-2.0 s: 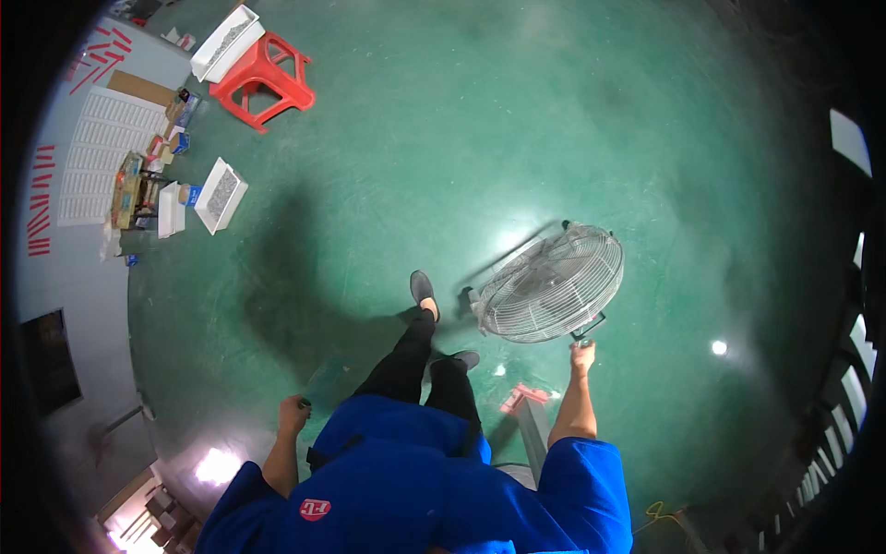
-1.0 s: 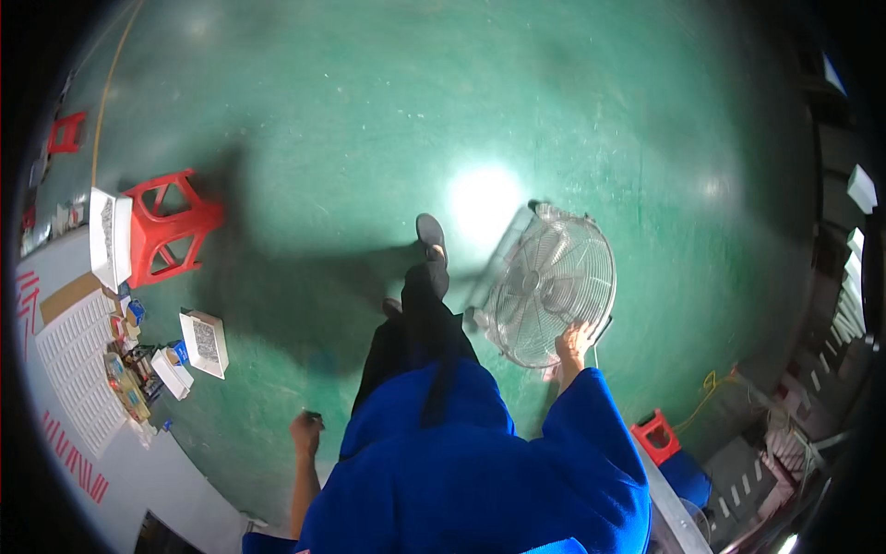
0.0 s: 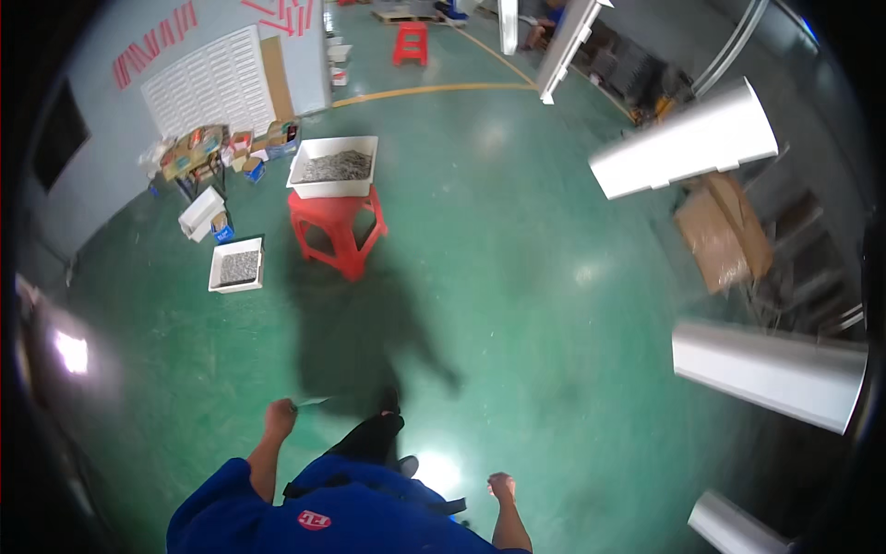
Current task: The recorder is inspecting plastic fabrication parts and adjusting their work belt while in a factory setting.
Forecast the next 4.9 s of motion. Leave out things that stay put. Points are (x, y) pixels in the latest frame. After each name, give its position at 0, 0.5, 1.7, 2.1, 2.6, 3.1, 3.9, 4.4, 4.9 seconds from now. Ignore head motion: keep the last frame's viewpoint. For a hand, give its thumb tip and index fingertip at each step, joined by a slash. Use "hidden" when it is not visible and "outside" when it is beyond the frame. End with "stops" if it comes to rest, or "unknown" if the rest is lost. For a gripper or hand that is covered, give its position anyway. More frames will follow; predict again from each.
clear bluish plastic film: (313, 403) (335, 346) (457, 194) (475, 124) (473, 81) (465, 54) outside outside hidden
left hand: (294, 413)/(290, 412) (336, 363)/(333, 362) (450, 194)/(448, 193) (479, 129)/(475, 132) (473, 86)/(470, 88) (460, 48)/(458, 51) outside outside outside
right hand: (488, 481)/(489, 480) (484, 373)/(491, 363) (514, 241)/(518, 241) (536, 159)/(537, 164) (548, 119)/(548, 123) (503, 77)/(502, 80) (476, 50)/(477, 52) (452, 38)/(452, 40) (413, 21)/(413, 23)

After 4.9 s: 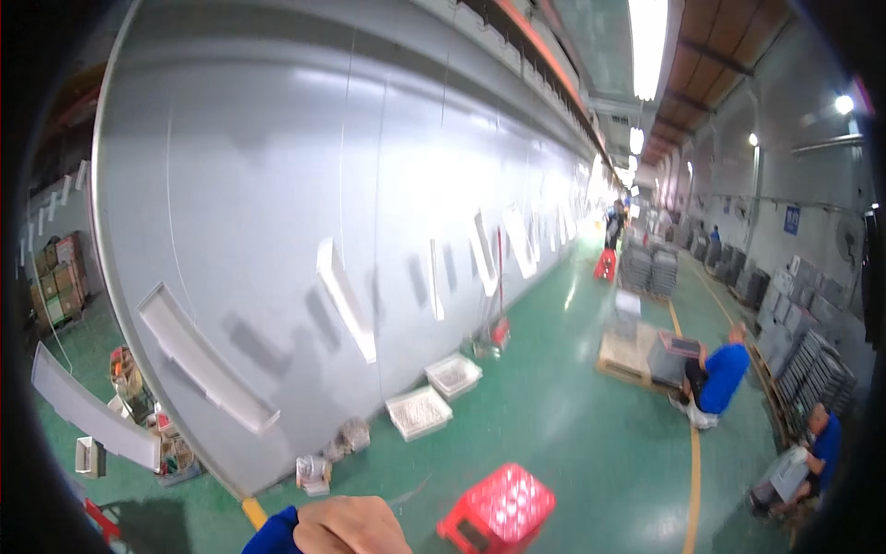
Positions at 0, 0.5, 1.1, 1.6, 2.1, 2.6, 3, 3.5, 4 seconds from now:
clear bluish plastic film: hidden hidden (495, 512) hidden hidden hidden (465, 507) (464, 505) (476, 498)
left hand: outside (484, 416)/(498, 414) (483, 499)/(486, 497) (515, 533)/(514, 534) (488, 523)/(485, 527) (507, 500)/(505, 498) (496, 501)/(492, 503) (497, 498)/(494, 500) (509, 496)/(506, 497)
right hand: outside (465, 518)/(465, 519) (534, 513)/(536, 516) (520, 481)/(516, 463) (515, 509)/(503, 489) (517, 501)/(504, 489) (506, 504)/(498, 492) stops

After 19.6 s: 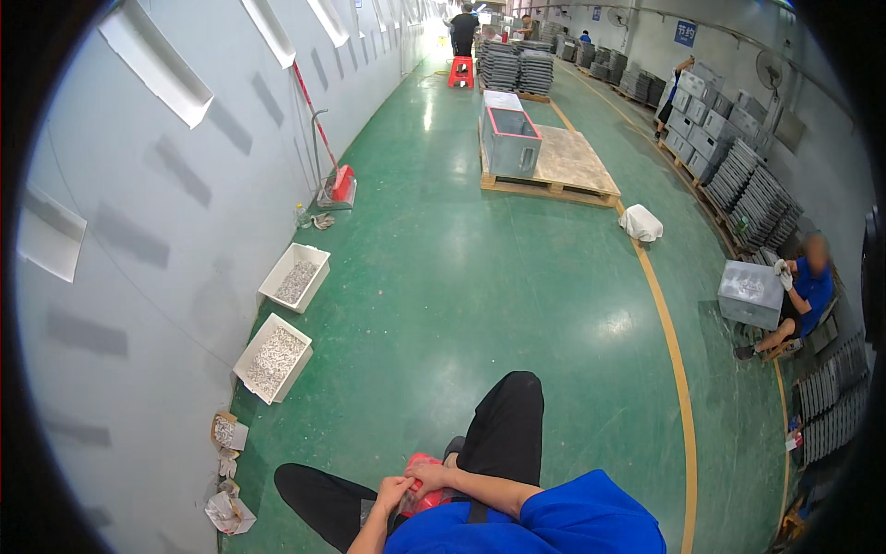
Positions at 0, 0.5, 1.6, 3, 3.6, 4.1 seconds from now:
clear bluish plastic film: (368, 511) (369, 511) (381, 501) (419, 487) (421, 491) (384, 494)
left hand: (413, 479)/(415, 487) (413, 479)/(416, 486) (405, 470)/(403, 471) (406, 449)/(408, 452) (406, 458)/(407, 457) (408, 460)/(409, 462)
right hand: (418, 498)/(405, 478) (418, 498)/(406, 478) (402, 477)/(397, 469) (402, 442)/(397, 446) (403, 462)/(404, 458) (406, 465)/(402, 461)

